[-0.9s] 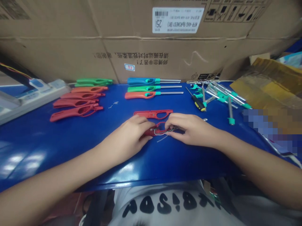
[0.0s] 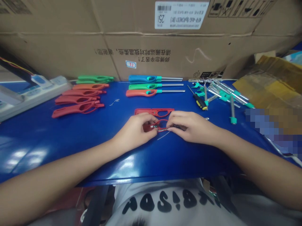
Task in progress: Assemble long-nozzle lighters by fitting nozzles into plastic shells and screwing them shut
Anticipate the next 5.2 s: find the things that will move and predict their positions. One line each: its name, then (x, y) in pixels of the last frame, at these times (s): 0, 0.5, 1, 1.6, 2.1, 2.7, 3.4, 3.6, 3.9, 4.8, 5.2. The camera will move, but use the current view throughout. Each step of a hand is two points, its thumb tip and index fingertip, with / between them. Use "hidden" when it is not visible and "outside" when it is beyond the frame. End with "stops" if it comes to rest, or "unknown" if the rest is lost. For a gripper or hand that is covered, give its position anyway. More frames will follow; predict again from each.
teal plastic trigger: hidden hidden hidden hidden hidden hidden hidden hidden (202, 95) (183, 110) (187, 114)
left hand: (156, 129)/(160, 124) (157, 129)/(161, 125) (156, 124)/(159, 123) (157, 126)/(164, 125) (157, 131)/(165, 129) (157, 135)/(164, 132) (154, 131)/(162, 129) (153, 131)/(162, 129) (152, 130)/(163, 129) (154, 126)/(159, 120) (154, 128)/(159, 120)
right hand: (170, 128)/(168, 131) (170, 128)/(166, 128) (170, 126)/(167, 125) (166, 124)/(166, 127) (176, 129)/(174, 132) (175, 127)/(172, 129) (217, 96)/(209, 90) (212, 95)/(205, 87) (203, 96)/(201, 96) (180, 108)/(183, 107) (185, 110)/(182, 110)

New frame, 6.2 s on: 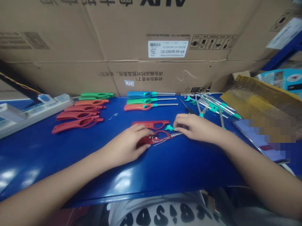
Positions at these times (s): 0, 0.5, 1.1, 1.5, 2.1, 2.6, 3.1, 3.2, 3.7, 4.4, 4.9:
teal plastic trigger: (169, 128) (163, 132) (159, 138) (158, 138) (159, 141) (158, 142) (157, 140) (157, 140) (160, 139) (160, 136) (160, 136)
metal nozzle with teal collar: (181, 134) hidden hidden hidden hidden hidden hidden hidden hidden (190, 133) (190, 133)
left hand: (148, 144)/(156, 137) (149, 145)/(157, 138) (149, 146)/(156, 138) (149, 146)/(155, 136) (158, 141)/(158, 138) (155, 143)/(156, 140) (156, 142)/(156, 139) (156, 143)/(158, 138) (153, 139)/(159, 134) (155, 140)/(160, 135) (150, 142)/(159, 135)
right hand: (176, 128)/(176, 131) (170, 132)/(169, 133) (167, 138)/(168, 142) (166, 139)/(165, 142) (164, 142)/(163, 141) (164, 144)/(160, 135) (162, 143)/(157, 135) (163, 142)/(157, 135) (165, 142)/(161, 135) (167, 125)/(170, 128) (194, 109)/(188, 105)

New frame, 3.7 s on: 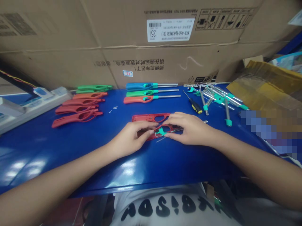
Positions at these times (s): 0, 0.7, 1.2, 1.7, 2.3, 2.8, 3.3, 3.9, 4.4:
clear lighter gas tank: hidden hidden hidden hidden (215, 91) (160, 131) (148, 124) (153, 126) (151, 123)
left hand: (154, 132)/(160, 127) (155, 133)/(161, 128) (151, 135)/(160, 128) (148, 137)/(156, 130) (149, 135)/(157, 127) (165, 137)/(172, 129) (154, 126)/(157, 121) (154, 128)/(159, 127) (151, 122)/(151, 128)
right hand: (166, 135)/(162, 128) (169, 117)/(171, 121) (198, 100)/(191, 96) (215, 104)/(209, 100) (209, 96)/(208, 95) (161, 139)/(161, 135) (163, 126)/(161, 124) (163, 125)/(163, 128) (165, 135)/(162, 133)

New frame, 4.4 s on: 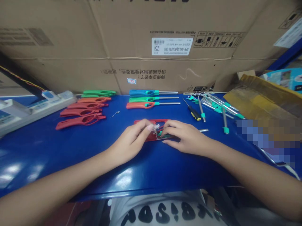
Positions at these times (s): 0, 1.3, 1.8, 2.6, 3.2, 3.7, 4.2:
clear lighter gas tank: (153, 128) (151, 134) (151, 135) (154, 136) stops
left hand: (153, 127)/(152, 133) (157, 132)/(157, 138) (158, 133)/(157, 139) (159, 135)/(159, 139) stops
right hand: (166, 141)/(163, 138) (164, 136)/(163, 136) (164, 136)/(163, 137) (163, 136)/(162, 138) (163, 132)/(165, 134) stops

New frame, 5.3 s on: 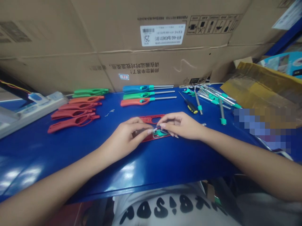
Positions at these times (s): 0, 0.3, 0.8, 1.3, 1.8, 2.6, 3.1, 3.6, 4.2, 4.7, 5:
left hand: (152, 131)/(154, 130) (151, 134)/(146, 137) (148, 139)/(149, 139) (147, 137)/(148, 140) (148, 137)/(148, 136) (146, 136)/(148, 135) (145, 137)/(149, 137) stops
right hand: (158, 127)/(157, 127) (159, 125)/(158, 126) (159, 126)/(158, 126) (160, 126)/(158, 126) (160, 127)/(157, 127) (159, 126)/(158, 127) (159, 126)/(158, 127) (160, 126)/(158, 127) (163, 136)/(160, 135) (164, 137)/(162, 137) (164, 133)/(164, 133)

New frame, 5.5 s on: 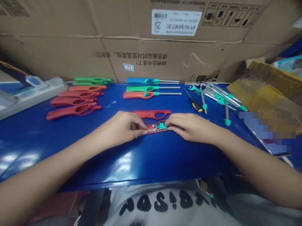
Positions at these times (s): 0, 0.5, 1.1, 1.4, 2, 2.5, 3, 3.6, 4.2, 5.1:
red lighter shell base half: (155, 128) (156, 127) (156, 127) (156, 127) (155, 129) (155, 129) (156, 129) (156, 129) (158, 124) (160, 121)
red lighter shell cover half: (151, 114) (152, 114) (153, 112) (154, 112) (155, 126) (155, 127) (156, 127) (156, 127) (157, 122) (160, 119)
left hand: (147, 132)/(149, 130) (143, 121)/(144, 120) (143, 116)/(146, 114) (146, 116)/(150, 106) (146, 134)/(147, 128) (149, 134)/(148, 127) (149, 134)/(148, 129) (148, 133)/(146, 129) (151, 126)/(147, 126) (154, 127)/(152, 121)
right hand: (170, 129)/(166, 130) (176, 116)/(167, 117) (173, 116)/(168, 115) (173, 110)/(170, 112) (167, 131)/(162, 122) (168, 131)/(163, 122) (166, 131)/(162, 123) (166, 131)/(162, 122) (167, 126)/(168, 123) (170, 122)/(167, 120)

